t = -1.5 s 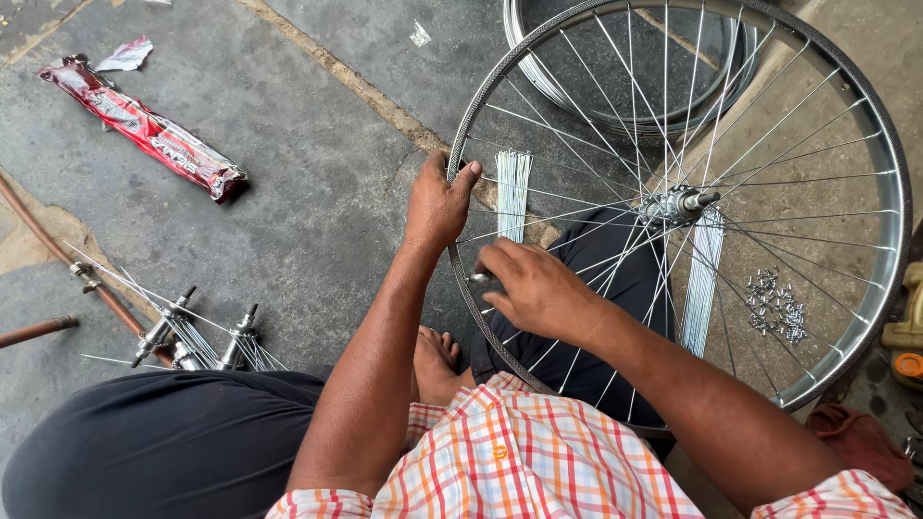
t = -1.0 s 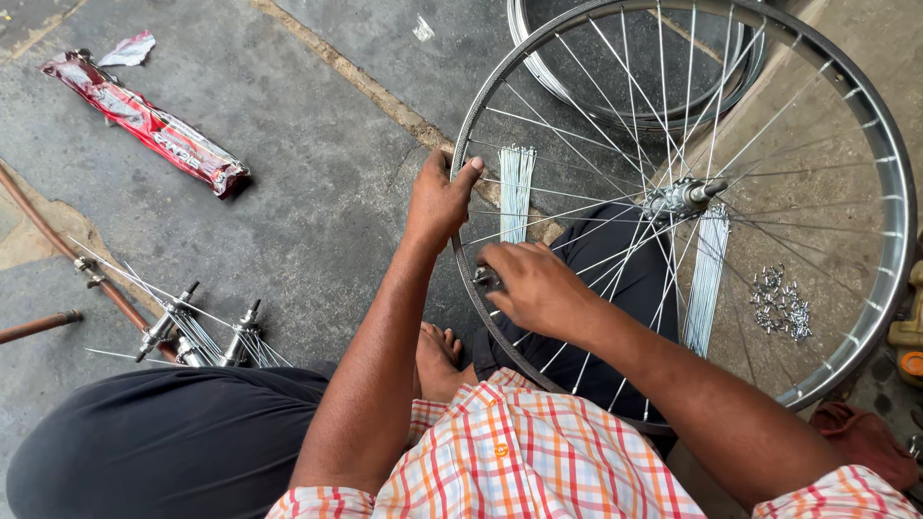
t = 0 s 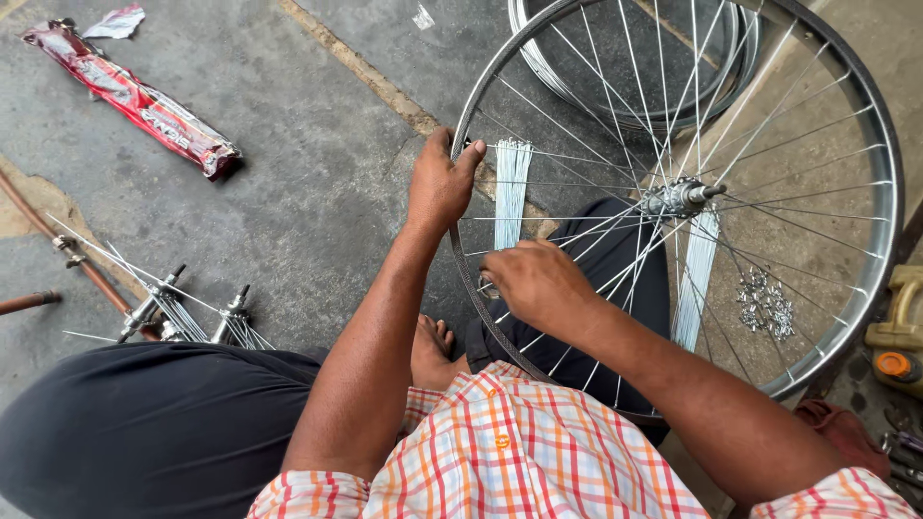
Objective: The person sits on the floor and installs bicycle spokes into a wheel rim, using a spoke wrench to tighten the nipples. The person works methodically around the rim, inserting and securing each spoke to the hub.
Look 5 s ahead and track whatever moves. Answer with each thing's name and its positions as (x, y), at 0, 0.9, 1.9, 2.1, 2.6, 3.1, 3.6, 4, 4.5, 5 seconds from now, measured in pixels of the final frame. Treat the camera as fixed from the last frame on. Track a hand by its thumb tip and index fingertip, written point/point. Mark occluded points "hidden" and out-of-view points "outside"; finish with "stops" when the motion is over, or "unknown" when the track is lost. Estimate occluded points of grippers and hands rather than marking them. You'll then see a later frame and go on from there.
round metal spoke wrench: (487, 285) (491, 287) (497, 284) (494, 288) (495, 286) (493, 284) (494, 285) (503, 296) (510, 283) (495, 296)
right hand: (486, 279)/(492, 272) (502, 307)/(495, 275) (503, 303)/(502, 265) (501, 297)/(495, 267) (503, 304)/(494, 270) (504, 309)/(497, 275) (501, 309)/(493, 268) (507, 309)/(509, 294) (520, 297)/(520, 280) (500, 312)/(506, 285)

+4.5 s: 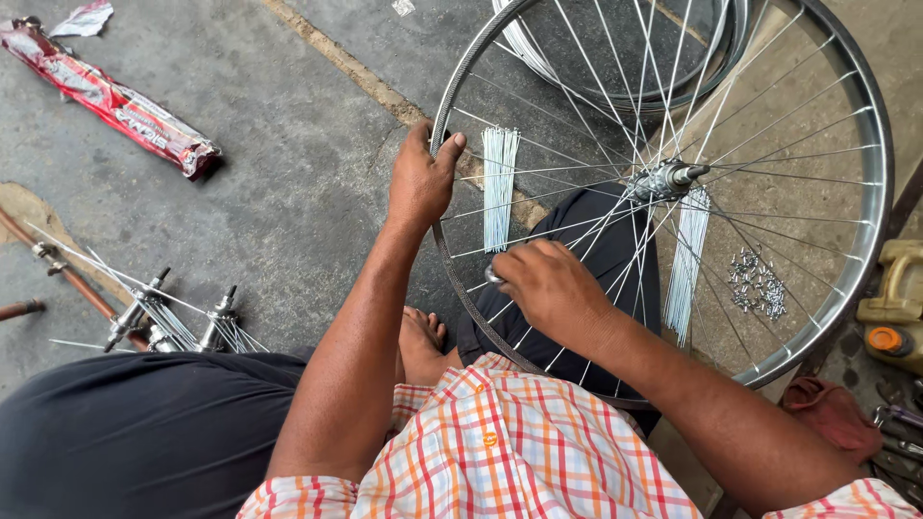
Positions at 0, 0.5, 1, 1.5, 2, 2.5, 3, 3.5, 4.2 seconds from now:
round metal spoke wrench: (493, 274) (479, 287) (479, 289) (477, 294) (474, 294) (474, 295) (472, 295) (472, 294) (486, 295)
right hand: (504, 287)/(504, 270) (485, 304)/(489, 276) (488, 307)/(483, 270) (482, 304)/(479, 265) (491, 296)/(481, 269) (484, 300)/(480, 276) (484, 304)/(484, 281) (486, 299)/(483, 278) (491, 313)/(478, 270)

